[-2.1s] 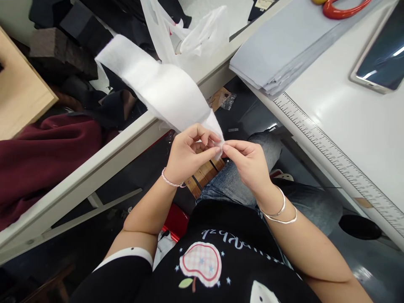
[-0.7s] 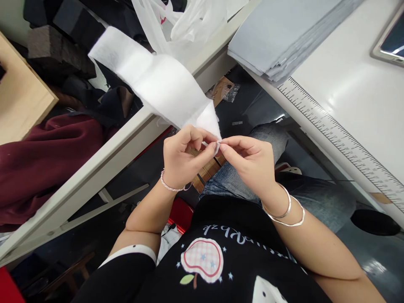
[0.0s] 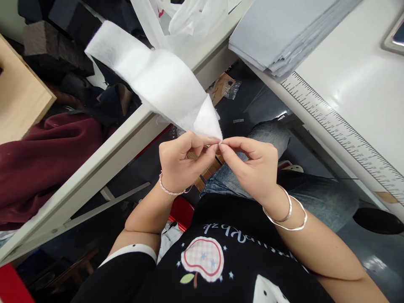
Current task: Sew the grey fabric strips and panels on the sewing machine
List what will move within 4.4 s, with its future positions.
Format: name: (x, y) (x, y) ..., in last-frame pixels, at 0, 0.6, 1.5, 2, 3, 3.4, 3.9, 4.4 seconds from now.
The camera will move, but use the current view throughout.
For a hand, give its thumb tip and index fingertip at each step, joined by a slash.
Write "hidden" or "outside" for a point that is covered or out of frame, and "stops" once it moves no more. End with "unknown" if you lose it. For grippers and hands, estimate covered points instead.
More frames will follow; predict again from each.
thin white interfacing strip: (163, 80) (162, 81) (164, 83) (162, 83) (164, 87) (161, 88) (160, 88) (146, 86)
stack of white interfacing strips: (161, 83) (160, 84) (144, 90) (146, 91) (150, 97) (147, 97) (145, 97) (109, 85)
left hand: (214, 149)/(197, 161) (216, 146)/(197, 157) (203, 139)/(178, 112) (184, 124)/(176, 123) (200, 147)/(203, 142) (209, 156)/(205, 145) (210, 155)/(204, 150) (160, 131)/(198, 128)
right hand: (223, 145)/(217, 150) (222, 146)/(219, 150) (240, 136)/(245, 131) (244, 136)/(245, 119) (218, 152)/(213, 145) (215, 159)/(214, 140) (215, 155)/(212, 155) (241, 173)/(238, 169)

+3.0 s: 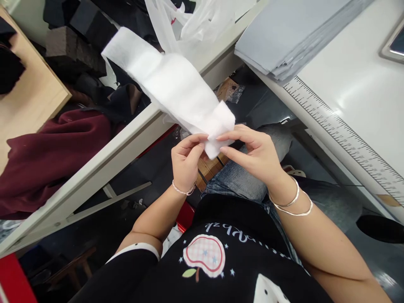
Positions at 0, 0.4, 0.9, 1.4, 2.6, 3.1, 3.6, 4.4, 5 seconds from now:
thin white interfacing strip: (175, 86) (174, 86) (173, 85) (168, 86) (299, 92) outside outside outside outside
stack of white interfacing strips: (160, 95) (159, 94) (159, 93) (180, 107) stops
left hand: (205, 144)/(208, 139) (214, 152)/(211, 141) (215, 151)/(209, 146) (170, 125)/(204, 125) unknown
right hand: (223, 148)/(219, 141) (220, 154)/(219, 137) (220, 150)/(218, 151) (245, 164)/(243, 159) unknown

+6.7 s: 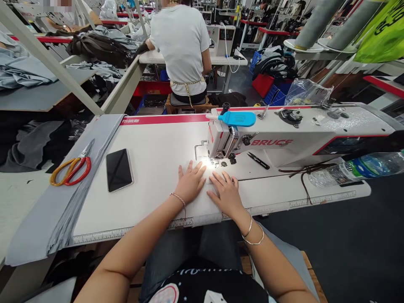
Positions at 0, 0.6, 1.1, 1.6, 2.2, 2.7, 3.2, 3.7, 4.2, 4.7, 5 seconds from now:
left hand: (204, 178)/(206, 168) (203, 177)/(204, 173) (205, 159)/(207, 163) (201, 157)/(206, 157) (205, 158)/(209, 160) (204, 156)/(210, 158) (206, 158)/(209, 160) (204, 155)/(207, 159) (205, 155)/(209, 158) stops

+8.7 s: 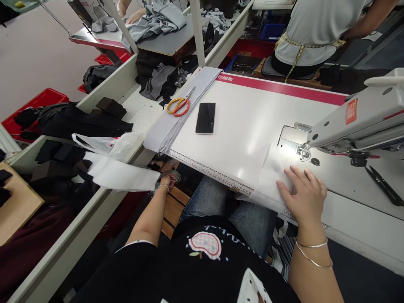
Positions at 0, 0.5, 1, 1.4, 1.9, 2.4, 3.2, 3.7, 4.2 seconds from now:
thin white interfacing strip: (268, 183) (268, 183) (273, 193) (272, 191) (270, 192) (273, 194) (281, 190) stops
left hand: (174, 172)/(175, 175) (182, 173)/(183, 173) (278, 188)/(289, 178) (285, 174)/(294, 166) (288, 171)/(296, 163) (287, 172)/(295, 165) (263, 181)/(265, 172) (255, 178)/(258, 172) (256, 177)/(257, 173)
right hand: (281, 180)/(285, 171) (281, 180)/(285, 171) (281, 181)/(285, 172) (282, 181)/(287, 169) (284, 178)/(290, 167) (284, 180)/(288, 170) outside unknown

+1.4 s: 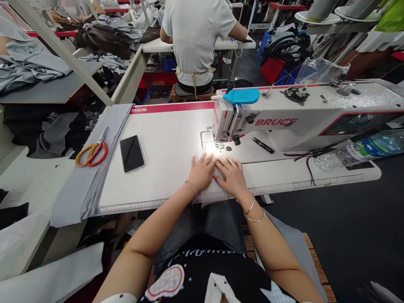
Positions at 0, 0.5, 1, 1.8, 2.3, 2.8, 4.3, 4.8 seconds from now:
left hand: (213, 168)/(217, 159) (214, 165)/(217, 156) (213, 166)/(216, 158) (198, 184)/(198, 175) (195, 184)/(196, 177) (194, 183)/(195, 178) unknown
right hand: (214, 174)/(214, 163) (215, 171)/(215, 161) (215, 172)/(215, 163) (337, 139)/(327, 136) (357, 80)/(349, 81) (338, 79)/(335, 83) (340, 78)/(328, 86) (343, 79)/(331, 86)

